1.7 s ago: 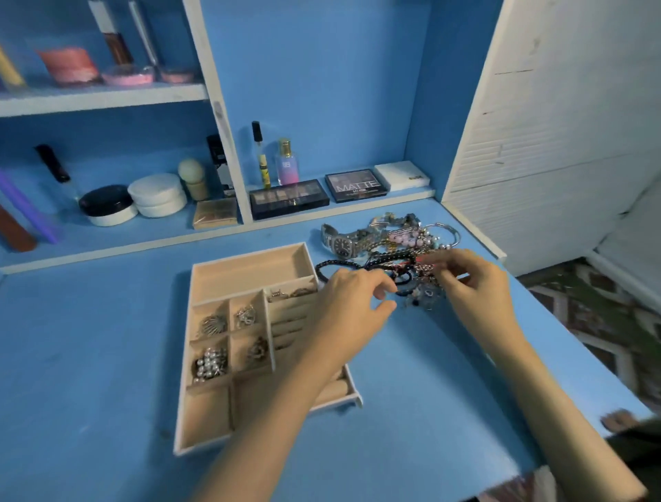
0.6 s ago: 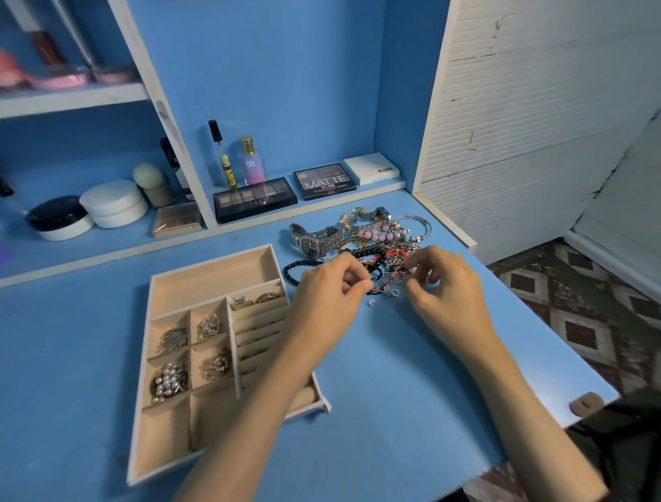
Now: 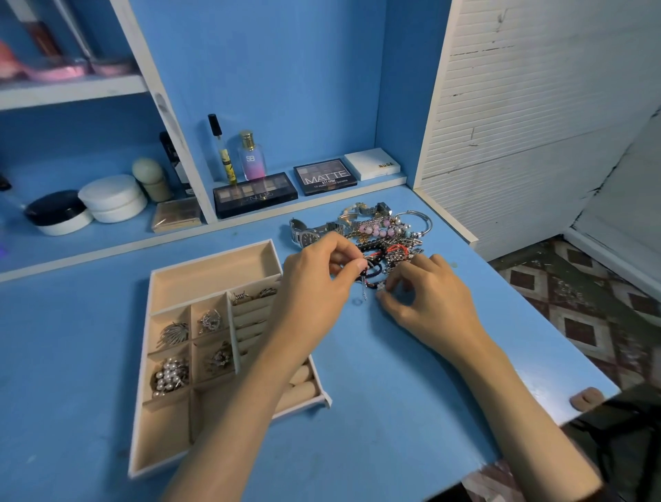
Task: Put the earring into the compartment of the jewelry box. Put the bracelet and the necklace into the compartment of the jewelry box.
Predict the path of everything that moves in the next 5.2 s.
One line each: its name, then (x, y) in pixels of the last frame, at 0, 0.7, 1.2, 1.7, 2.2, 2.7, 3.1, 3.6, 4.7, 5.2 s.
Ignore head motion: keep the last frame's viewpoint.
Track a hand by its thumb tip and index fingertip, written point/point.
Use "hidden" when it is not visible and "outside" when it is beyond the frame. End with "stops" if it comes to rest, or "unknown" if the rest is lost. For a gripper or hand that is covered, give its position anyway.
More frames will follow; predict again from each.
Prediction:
dangling earring with black bead: (362, 279) (303, 279) (159, 310) (134, 331) (151, 355) (167, 373) (168, 375) hidden hidden hidden
hoop earring with white flower: (381, 289) (346, 269) (230, 307) (209, 317) (214, 318) (213, 316) (217, 320) (145, 424) hidden (159, 429)
left hand: (364, 258)/(363, 259) (305, 259)/(312, 250) (161, 293)/(170, 287) (137, 310)/(145, 304) (154, 330)/(162, 324) (173, 346)/(180, 343) (164, 329)/(171, 342) (132, 314)/(152, 318) (300, 271)/(310, 265) (397, 256)/(403, 242)
right hand: (377, 290)/(389, 290) (357, 266)/(357, 276) (241, 298)/(244, 306) (219, 304)/(220, 313) (222, 305)/(223, 313) (220, 302)/(222, 309) (222, 306)/(220, 313) (155, 404)/(151, 414) (363, 257)/(348, 256) (440, 245)/(418, 241)

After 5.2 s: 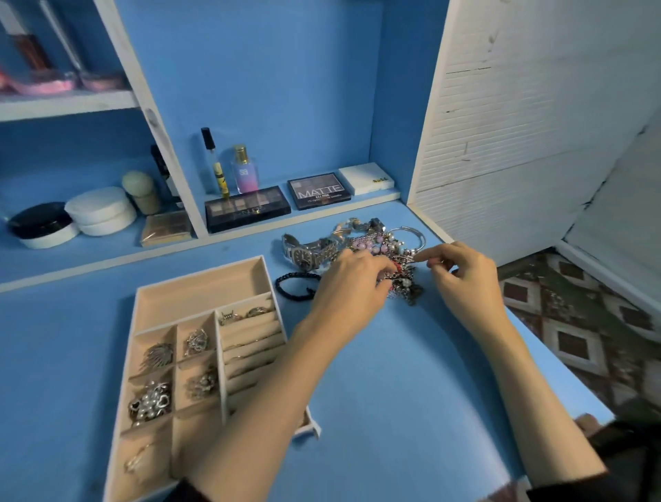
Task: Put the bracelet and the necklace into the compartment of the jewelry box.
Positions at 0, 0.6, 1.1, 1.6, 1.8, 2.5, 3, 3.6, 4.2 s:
hoop earring with white flower: hidden (395, 302) (369, 294) (363, 293) (361, 293) (317, 280) (226, 304) (167, 422) (160, 461)
silver chain bracelet with black plate: hidden hidden (372, 315) (369, 313) (364, 313) (355, 252) (271, 240) (138, 316) (113, 411)
left hand: (391, 275)/(397, 260) (394, 286)/(397, 286) (362, 282)/(367, 281) (356, 282)/(364, 280) (354, 283)/(361, 280) (309, 270)/(317, 266) (231, 285)/(237, 275) (164, 404)/(176, 395) (157, 444)/(167, 435)
right hand: (435, 263)/(412, 259) (431, 268)/(408, 265) (404, 286)/(385, 287) (367, 321)/(377, 312) (367, 320)/(375, 317) (363, 232)/(361, 232) (284, 208)/(270, 203) (146, 274)/(124, 269) (113, 374)/(100, 372)

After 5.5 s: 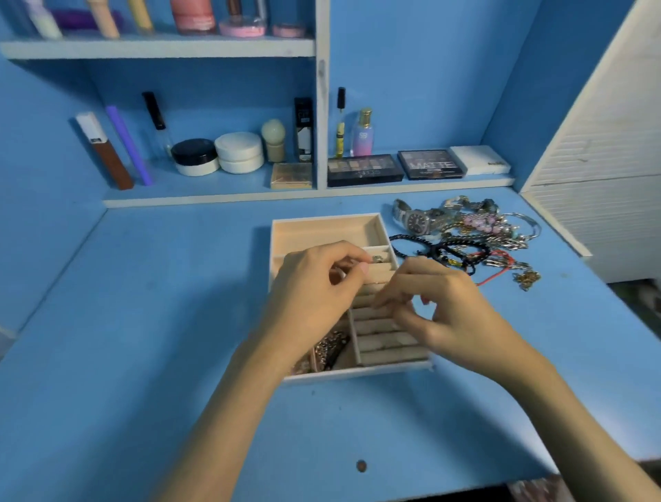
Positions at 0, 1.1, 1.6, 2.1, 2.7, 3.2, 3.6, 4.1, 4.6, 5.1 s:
small gold-toned chain bracelet: (526, 277) (543, 278) (535, 274) (550, 254) (510, 246) (531, 247) (524, 245) (537, 249) (554, 248) (544, 249)
black braided cord bracelet: (454, 262) (454, 262) (454, 262) (454, 262) (454, 262) (465, 271) (471, 292) (473, 319) stops
black bead bracelet with gold charm: (463, 252) (463, 252) (463, 252) (463, 252) (463, 252) (473, 252) (462, 264) (452, 281) (449, 282) (446, 283)
red string bracelet: (495, 266) (495, 266) (495, 266) (495, 266) (495, 266) (495, 266) (495, 266) (495, 266) (503, 271) (490, 293)
left hand: (370, 263)/(380, 260) (512, 248)/(521, 250) (488, 244)/(502, 245) (453, 239)/(470, 236) (424, 241)/(438, 235) (443, 250)/(471, 248) (461, 277)/(467, 273) (472, 286)/(464, 289) (511, 256)/(511, 249) (495, 275)/(495, 273)
right hand: (395, 308)/(375, 315) (542, 275)/(540, 271) (538, 280)/(540, 281) (543, 251)/(546, 237) (503, 241)/(504, 232) (525, 239)/(527, 235) (519, 240)/(523, 236) (532, 240)/(537, 236) (555, 236)/(558, 232) (546, 238)/(547, 234)

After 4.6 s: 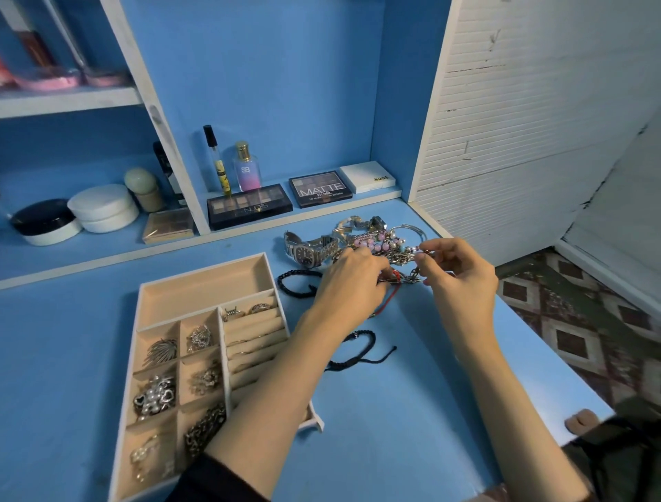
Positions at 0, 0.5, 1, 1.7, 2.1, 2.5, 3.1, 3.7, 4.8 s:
small gold-toned chain bracelet: (418, 265) (410, 267) (395, 273) (384, 283) (344, 288) (222, 381) (206, 434) (212, 429) (212, 429)
red string bracelet: (388, 291) (377, 318) (371, 321) (371, 321) (371, 321) (371, 321) (371, 321) (371, 321) hidden
black bead bracelet with drawstring: (299, 284) (299, 284) (299, 284) (307, 279) (273, 275) (175, 316) (166, 316) (166, 317) (183, 301)
silver link chain necklace: (400, 277) (388, 292) (364, 306) stops
left hand: (390, 276)/(391, 266) (376, 299)/(378, 296) (354, 290)/(359, 290) (309, 277)/(312, 269) (259, 265)/(267, 258) (157, 306)/(162, 295) (152, 305)/(154, 295) (151, 306)/(157, 294) (167, 279)/(175, 274)
right hand: (419, 252)/(419, 248) (411, 255)/(410, 252) (397, 266)/(394, 258) (381, 274)/(376, 268) (345, 280)/(339, 274) (207, 385)/(198, 379) (193, 435)/(152, 421) (208, 377)/(178, 379) (284, 296)/(264, 292)

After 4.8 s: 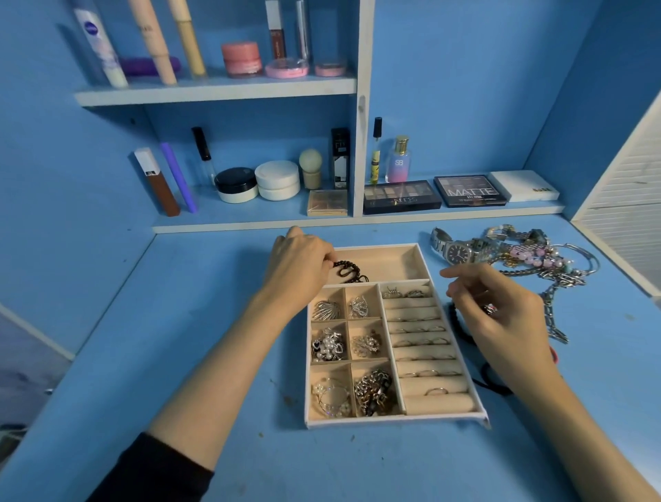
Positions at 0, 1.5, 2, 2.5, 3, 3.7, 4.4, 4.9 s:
red string bracelet: hidden (528, 335) (541, 317) (582, 277) (582, 261) (576, 255) (550, 288) (525, 281)
silver link chain necklace: (552, 308) (552, 308) (552, 308) (565, 304) (555, 297) (575, 290) (541, 309) (539, 290)
left hand: (333, 250)/(337, 247) (490, 285)/(501, 275) (482, 285)/(488, 270) (474, 294)/(477, 282) (522, 302)/(516, 296) (558, 262)/(561, 253) (539, 271)/(547, 272) (506, 275)/(527, 273)
right hand: (453, 289)/(440, 281) (518, 309)/(516, 306) (552, 296)/(552, 301) (583, 250)/(590, 252) (596, 231)/(599, 238) (583, 243)/(585, 244) (552, 271)/(536, 275) (527, 301)/(532, 292)

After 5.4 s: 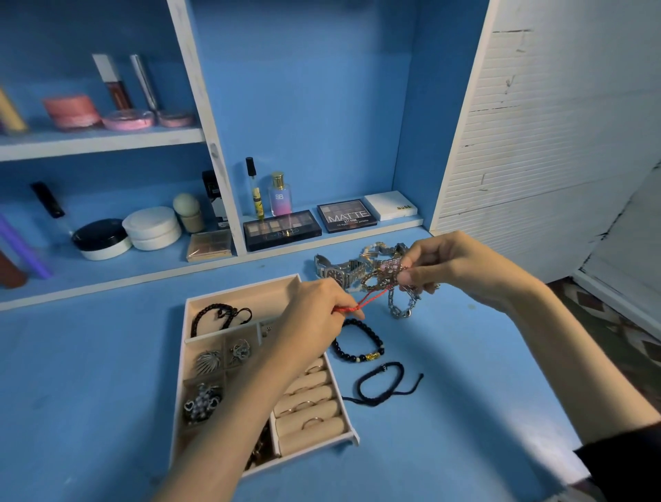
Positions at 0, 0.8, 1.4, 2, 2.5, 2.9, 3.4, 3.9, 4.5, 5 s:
red string bracelet: (365, 300) (376, 310) (422, 306) stops
silver link chain necklace: (402, 294) (393, 232) (400, 216) (430, 231) (420, 205) (415, 209) (294, 182) (244, 221) (229, 236) (230, 276)
left hand: (343, 304)/(368, 309) (371, 315)/(379, 313) (383, 269)/(387, 275) (383, 266)/(400, 273) (419, 143)/(430, 148) (417, 127)/(429, 128) (303, 61)/(314, 64) (239, 130)/(247, 132) (231, 145)/(239, 146) (231, 215)/(241, 215)
right hand: (399, 284)/(400, 281) (412, 169)/(409, 173) (443, 126)/(440, 129) (457, 162)/(458, 169) (412, 250)/(407, 250) (377, 285)/(368, 255) (329, 256)/(321, 213) (309, 275)/(302, 272) (345, 275)/(336, 273) (347, 277)/(338, 275)

